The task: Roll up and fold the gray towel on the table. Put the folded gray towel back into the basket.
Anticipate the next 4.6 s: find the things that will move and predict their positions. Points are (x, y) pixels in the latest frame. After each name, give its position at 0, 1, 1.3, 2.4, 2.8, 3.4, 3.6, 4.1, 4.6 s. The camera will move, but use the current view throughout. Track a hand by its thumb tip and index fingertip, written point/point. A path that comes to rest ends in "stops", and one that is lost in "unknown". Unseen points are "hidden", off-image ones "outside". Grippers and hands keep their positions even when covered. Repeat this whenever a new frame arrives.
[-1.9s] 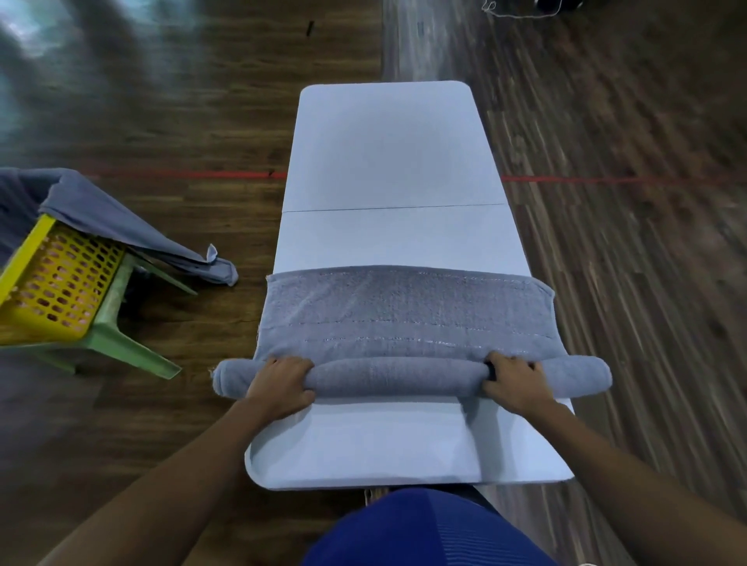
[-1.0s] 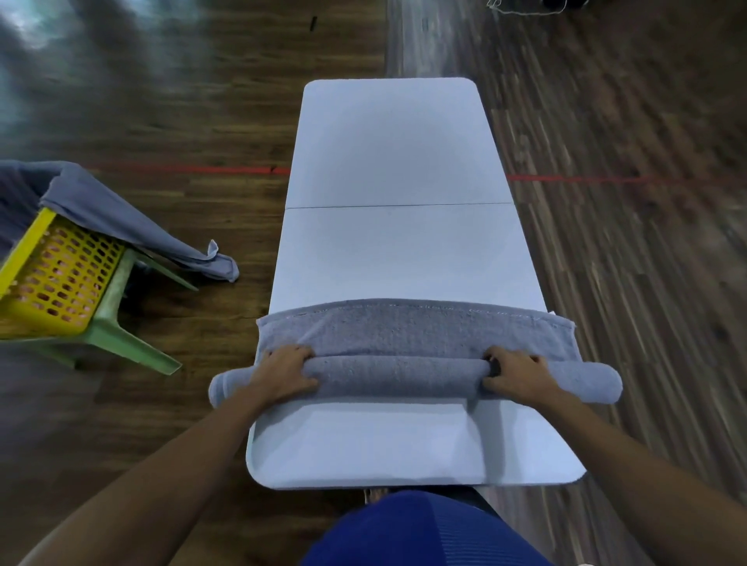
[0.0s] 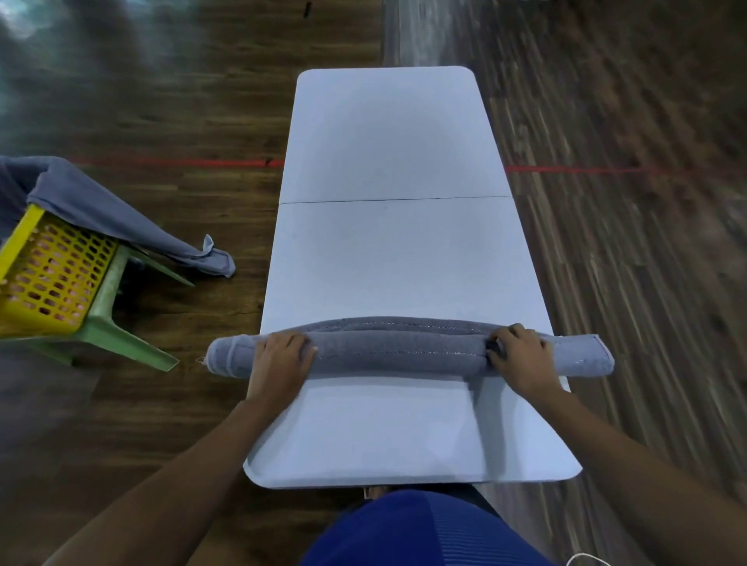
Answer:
gray towel: (406, 350) (406, 324) (401, 281) (396, 333) (405, 354) (254, 381) (125, 425) outside outside
left hand: (314, 348)/(306, 342) (315, 338)/(307, 309) (340, 308)/(318, 307) (329, 379)/(313, 362) (337, 404)/(319, 380) (179, 467)/(178, 453) (39, 522)/(44, 508) outside outside
right hand: (490, 352)/(494, 341) (488, 336)/(493, 311) (464, 300)/(485, 306) (382, 361)/(429, 313) (403, 376)/(426, 326) (248, 406)/(262, 354) (114, 454)/(139, 391) outside outside

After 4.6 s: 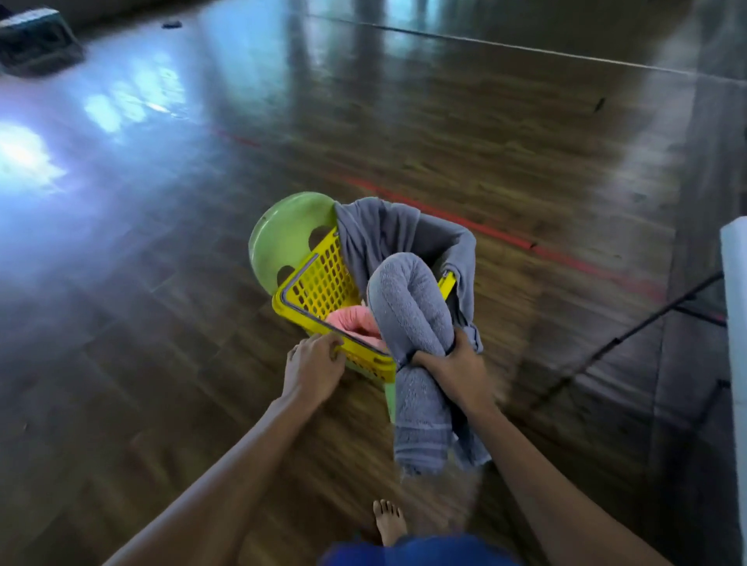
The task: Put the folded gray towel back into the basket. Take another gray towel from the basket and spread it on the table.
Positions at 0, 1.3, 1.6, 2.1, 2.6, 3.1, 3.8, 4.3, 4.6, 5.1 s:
gray towel: (418, 341) (351, 323) (350, 304) (370, 303) stops
gray towel with white tag: (446, 239) (446, 239) (446, 239) (446, 239) (446, 239) (445, 251) (441, 242) (450, 244) (453, 239) (461, 243)
left hand: (339, 353)/(342, 344) (307, 295)/(314, 289) (309, 286)/(316, 279) (365, 270)/(372, 270) (439, 297)/(441, 290) (443, 310)/(437, 290) (459, 259)/(454, 248) (467, 240)/(469, 240) (483, 231)/(482, 224) (469, 227)/(471, 226)
right hand: (408, 356)/(433, 336) (351, 335)/(367, 305) (353, 297)/(365, 293) (406, 293)/(407, 292) (471, 283)/(467, 283) (459, 275)/(463, 272) (476, 245)/(476, 245) (489, 227)/(487, 228) (496, 215)/(497, 218) (503, 202)/(503, 206)

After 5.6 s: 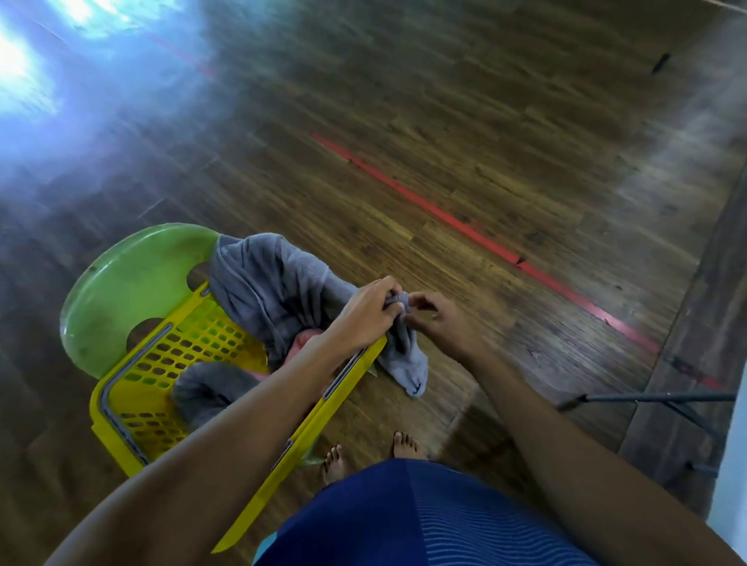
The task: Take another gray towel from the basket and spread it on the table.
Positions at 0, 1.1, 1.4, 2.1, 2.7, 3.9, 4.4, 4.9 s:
gray towel with white tag: (391, 333) (379, 321) (387, 308) (385, 295) (388, 285) (415, 280) (410, 273) (413, 281)
left hand: (399, 302)/(397, 301) (399, 281)/(398, 285) (368, 292)/(346, 297) (371, 258)/(366, 254) (419, 216)/(401, 179) (406, 222)/(406, 240) (398, 175)/(403, 197) (427, 203)/(426, 224)
right hand: (403, 315)/(404, 303) (399, 305)/(407, 303) (430, 272)/(448, 281) (421, 257)/(420, 255) (413, 209)/(406, 208) (478, 176)/(460, 187) (483, 167)/(463, 163) (483, 171)/(471, 187)

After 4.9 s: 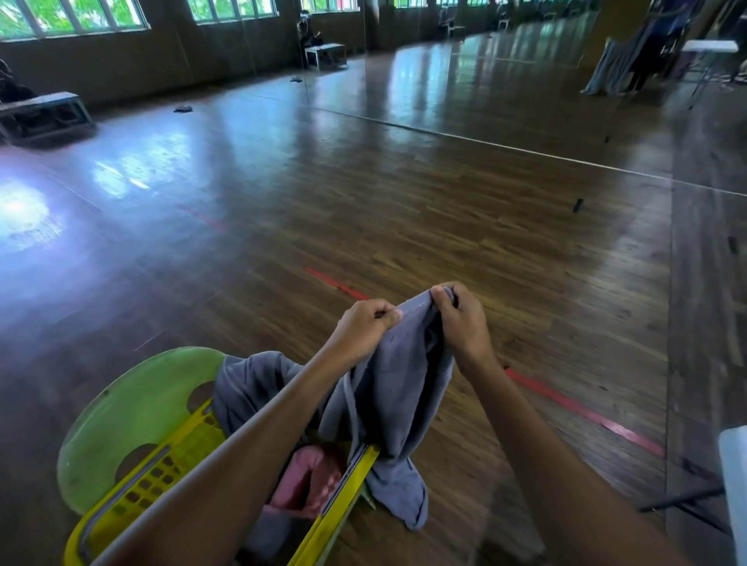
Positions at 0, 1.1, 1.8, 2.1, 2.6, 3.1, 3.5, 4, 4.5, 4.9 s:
gray towel with white tag: (399, 379) (408, 369) (394, 372) (404, 365) (414, 366) (405, 355) (406, 332) (502, 279) (679, 290) outside
left hand: (401, 311)/(401, 326) (348, 324)/(356, 333) (384, 308)/(389, 318) (338, 336)/(355, 343) (391, 334)/(387, 331) (385, 286)/(390, 292) (389, 281)/(378, 290) (507, 180)/(489, 191) (714, 120)/(697, 134) outside/(737, 144)
right hand: (436, 287)/(431, 299) (433, 292)/(423, 288) (402, 294)/(398, 301) (433, 276)/(428, 289) (432, 268)/(433, 287) (405, 286)/(403, 282) (431, 246)/(429, 258) (583, 194)/(581, 209) outside outside

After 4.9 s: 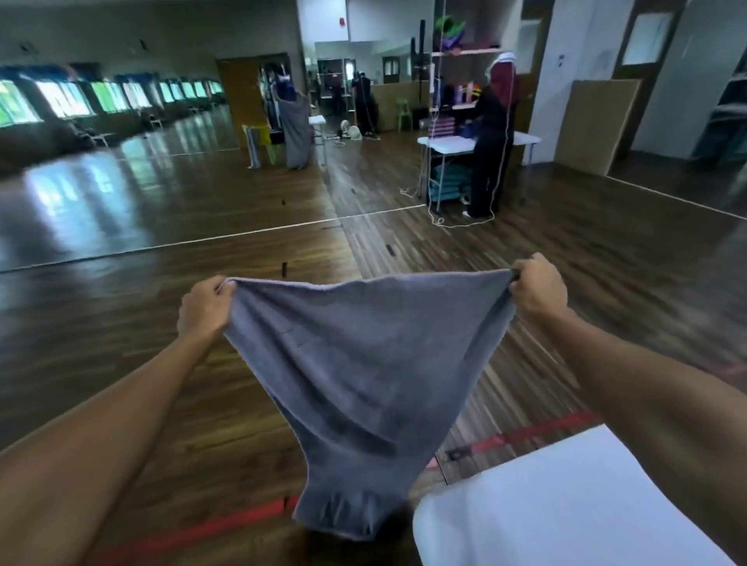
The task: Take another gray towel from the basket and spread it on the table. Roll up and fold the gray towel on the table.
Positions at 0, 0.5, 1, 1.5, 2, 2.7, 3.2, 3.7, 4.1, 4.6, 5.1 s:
gray towel with white tag: (368, 379) (495, 435) outside outside (557, 542) outside outside outside outside stops
left hand: (230, 281)/(235, 289) (370, 448)/(378, 455) outside outside outside unknown
right hand: (520, 283)/(513, 283) outside outside outside outside outside unknown

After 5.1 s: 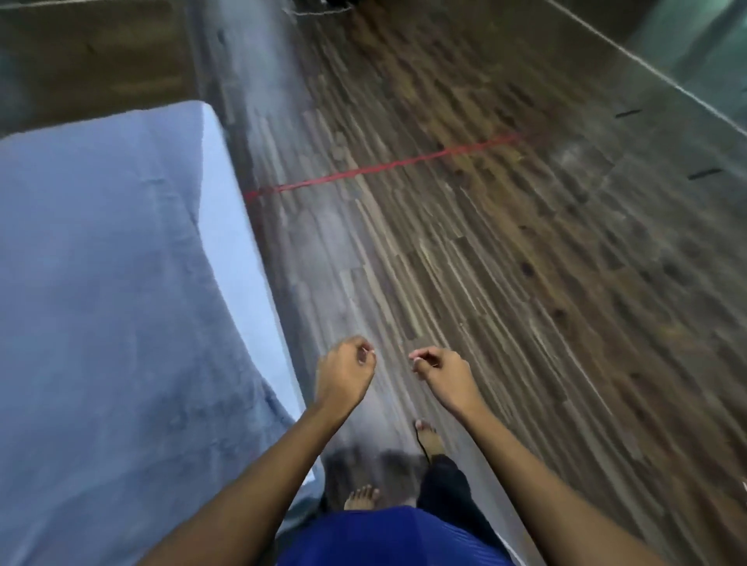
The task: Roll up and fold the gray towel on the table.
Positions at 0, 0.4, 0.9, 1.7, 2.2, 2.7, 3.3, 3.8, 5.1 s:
gray towel with white tag: (93, 321) (93, 321) (93, 321) (102, 318) (108, 304) (130, 293) (128, 286) (149, 297) (149, 287)
left hand: (370, 351)/(372, 352) (324, 399)/(329, 395) (324, 466)/(303, 447) (287, 467)/(281, 461) (280, 419)/(275, 421) (316, 392)/(282, 406) (305, 329)/(300, 327) (283, 262)/(260, 264) (255, 185)/(248, 183)
right hand: (417, 363)/(408, 361) (369, 337)/(364, 343) (316, 397)/(314, 403) (266, 403)/(258, 414) (265, 388)/(258, 400) (279, 330)/(275, 336) (266, 273)/(259, 282) (275, 252)/(272, 251) (246, 170)/(239, 178)

